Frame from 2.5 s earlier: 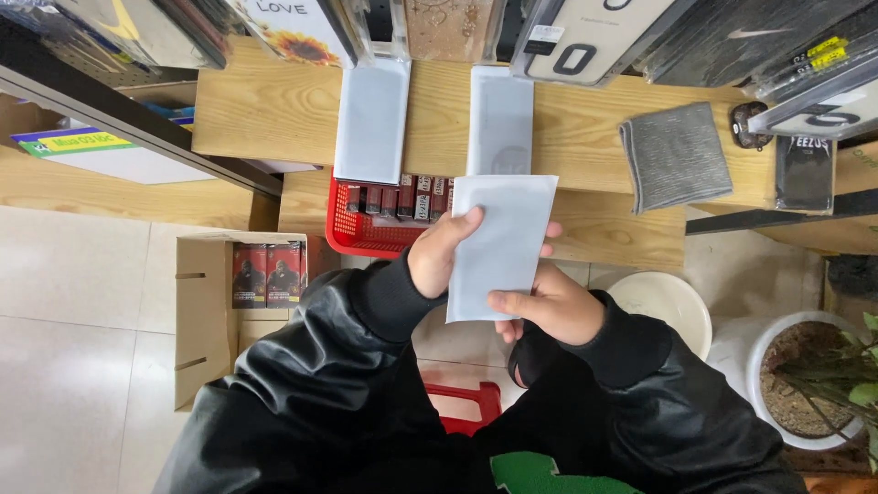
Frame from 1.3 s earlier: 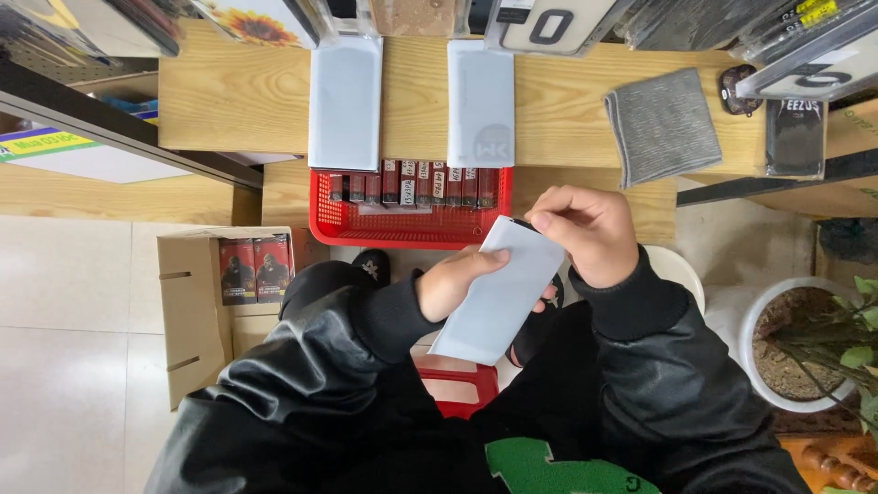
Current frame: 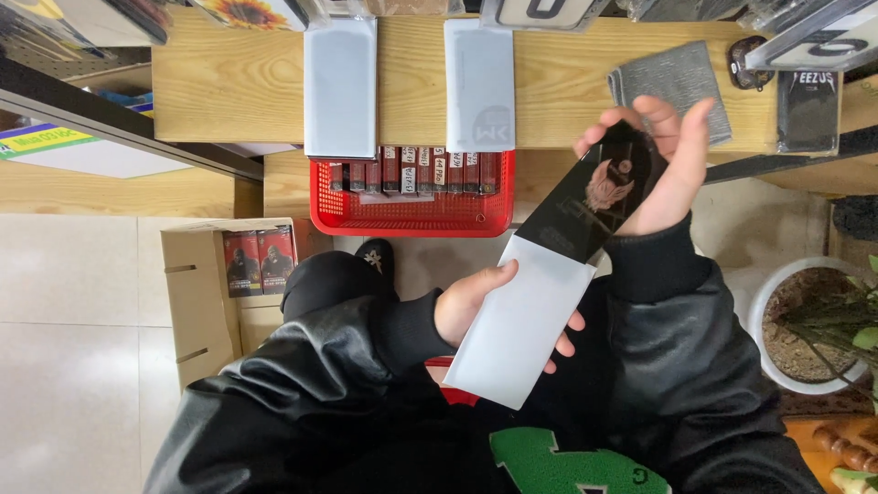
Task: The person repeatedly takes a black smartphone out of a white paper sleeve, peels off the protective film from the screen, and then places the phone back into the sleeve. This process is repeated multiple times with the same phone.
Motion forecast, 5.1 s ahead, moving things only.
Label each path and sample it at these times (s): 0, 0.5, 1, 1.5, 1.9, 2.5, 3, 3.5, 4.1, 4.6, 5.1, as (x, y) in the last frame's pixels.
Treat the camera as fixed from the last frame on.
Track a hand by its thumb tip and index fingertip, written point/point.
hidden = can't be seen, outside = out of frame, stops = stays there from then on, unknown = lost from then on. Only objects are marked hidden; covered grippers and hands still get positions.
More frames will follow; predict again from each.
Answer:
white paper sleeve: (520, 322) (514, 313) (504, 310) (480, 287) (457, 248) (458, 248) (464, 250) (438, 233) (429, 229) (464, 255) (457, 245)
black phone-shaped screen protector: (590, 196) (581, 191) (555, 217) (491, 278) (461, 239) (461, 245) (466, 249) (445, 232) (434, 227) (467, 259) (460, 245)
left hand: (509, 263)/(581, 293) (501, 244)/(576, 278) (486, 230)/(566, 261) (464, 209)/(538, 234) (409, 177)/(495, 196) (415, 180)/(497, 198) (432, 194)/(478, 177) (397, 164)/(454, 141) (381, 159)/(463, 157) (435, 196)/(486, 182) (422, 180)/(489, 190)
right hand: (704, 113)/(640, 107) (701, 103)/(633, 111) (647, 111)/(584, 125) (565, 168)/(504, 180) (540, 172)/(522, 156) (517, 212)/(524, 180) (491, 256)/(474, 172) (459, 334)/(424, 255) (458, 371)/(405, 311) (495, 279)/(454, 218) (501, 289)/(470, 200)

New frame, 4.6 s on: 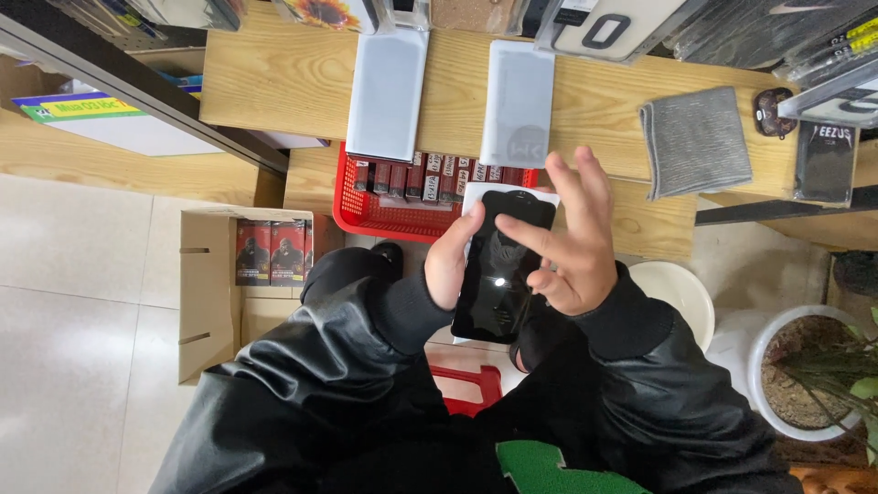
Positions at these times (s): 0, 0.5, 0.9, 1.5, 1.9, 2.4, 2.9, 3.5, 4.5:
white paper sleeve: (499, 262) (494, 252) (469, 231) (506, 271) (493, 251) (475, 238) (493, 272) (496, 275) (493, 249)
black phone-shaped screen protector: (502, 266) (497, 252) (474, 228) (509, 274) (499, 251) (482, 232) (502, 269) (510, 275) (503, 247)
left hand: (479, 203)/(527, 195) (469, 186)/(531, 203) (424, 149)/(510, 165) (484, 213)/(536, 213) (470, 189)/(527, 189) (440, 161)/(518, 182) (500, 196)/(531, 207) (500, 215)/(541, 216) (480, 196)/(536, 202)
right hand: (534, 287)/(497, 225) (541, 297)/(518, 209) (477, 370)/(435, 307) (540, 281)/(509, 207) (527, 312)/(499, 227) (477, 359)/(436, 298) (507, 310)/(478, 243) (528, 286)/(515, 205) (544, 258)/(552, 169)

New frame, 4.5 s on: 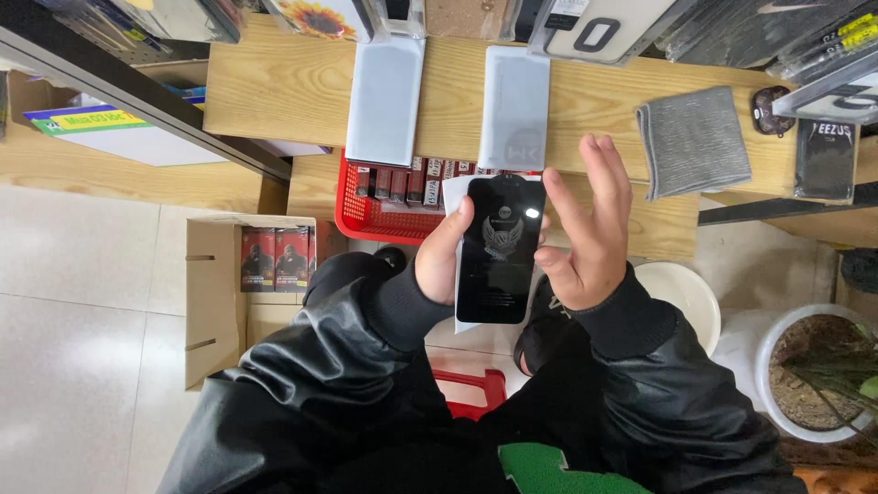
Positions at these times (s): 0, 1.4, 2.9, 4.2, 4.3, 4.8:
white paper sleeve: (490, 251) (427, 202) (441, 214) (440, 224) (443, 227) (480, 243)
black phone-shaped screen protector: (499, 248) (435, 195) (437, 199) (462, 213) (465, 213) (505, 245)
left hand: (475, 198)/(532, 204) (382, 144)/(452, 124) (369, 154)/(413, 116) (436, 165)/(444, 128) (449, 172)/(451, 130) (515, 258)/(513, 161)
right hand: (539, 258)/(545, 171) (526, 339)/(489, 255) (531, 323)/(502, 245) (512, 364)/(472, 296) (510, 361)/(470, 292) (538, 321)/(504, 249)

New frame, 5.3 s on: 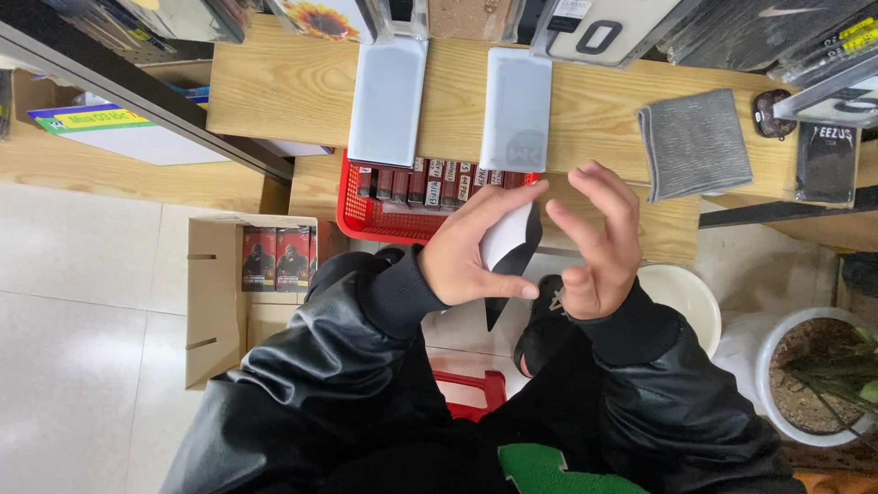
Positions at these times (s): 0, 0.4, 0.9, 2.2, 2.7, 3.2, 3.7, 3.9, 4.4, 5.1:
white paper sleeve: (503, 240) (492, 222) (476, 218) (472, 239) (475, 240) (474, 240) (474, 239) (474, 240) (475, 240) (489, 232)
black phone-shaped screen protector: (516, 261) (517, 226) (562, 237) (589, 234) (587, 230) (590, 229) (591, 229) (592, 229) (588, 227) (574, 220)
left hand: (541, 298)/(537, 178) (540, 266)/(502, 144) (511, 230)/(494, 147) (486, 225)/(522, 160) (486, 226)/(516, 155) (484, 231)/(514, 160) (488, 230)/(515, 159) (489, 229)/(514, 157) (493, 229)/(513, 160) (488, 192)/(503, 203)
right hand: (560, 271)/(549, 204) (545, 228)/(535, 206) (616, 213)/(530, 181) (650, 212)/(550, 191) (662, 205)/(557, 183) (665, 212)/(560, 186) (658, 225)/(554, 191) (658, 225)/(556, 191) (644, 210)/(555, 185) (620, 188)/(546, 181)

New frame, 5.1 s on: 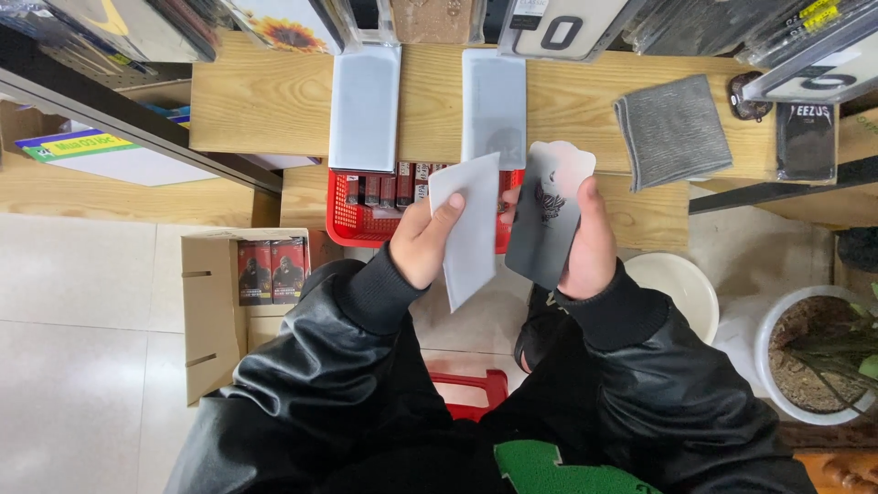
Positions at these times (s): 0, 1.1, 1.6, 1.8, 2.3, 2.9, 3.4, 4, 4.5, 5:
white paper sleeve: (466, 231) (496, 230) (487, 263) (485, 260) (484, 262) (469, 239) (480, 232) (496, 263) (488, 272) (479, 274)
black phone-shaped screen protector: (550, 214) (555, 199) (507, 207) (505, 200) hidden hidden hidden hidden hidden hidden
left hand: (461, 191)/(479, 202) (492, 228)/(499, 219) (509, 236)/(510, 228) (502, 230)/(503, 228) (500, 231)/(501, 230) (453, 187)/(458, 208) (476, 194)/(467, 220) (517, 241)/(484, 246) (504, 223)/(491, 240) (486, 209)/(481, 230)
right hand: (591, 179)/(521, 177) (575, 203)/(602, 146) (511, 236)/(506, 186) (507, 238)/(512, 188) (500, 238)/(506, 215) (459, 293)/(452, 283) (456, 288)/(453, 294) (538, 204)/(536, 225) (511, 219)/(524, 249) (496, 220)/(505, 241)

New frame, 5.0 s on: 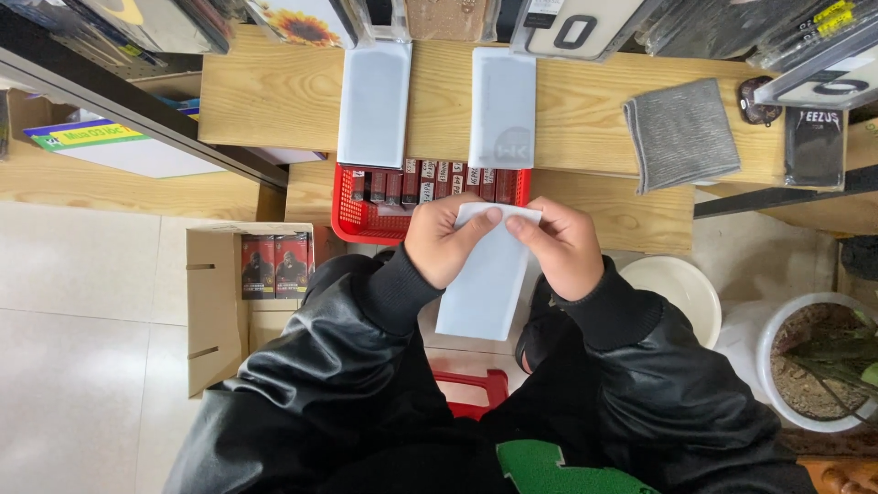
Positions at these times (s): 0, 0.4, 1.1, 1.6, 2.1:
white paper sleeve: (487, 270) (455, 220) (533, 154) (484, 183) (410, 142)
left hand: (496, 206)/(491, 227) (401, 150)/(420, 180) (496, 220)/(492, 211) (496, 214)/(491, 203) (413, 152)/(368, 104)
right hand: (506, 217)/(514, 238) (456, 267)/(453, 287) (519, 199)/(503, 234) (485, 236)/(478, 263) (488, 240)/(484, 248)

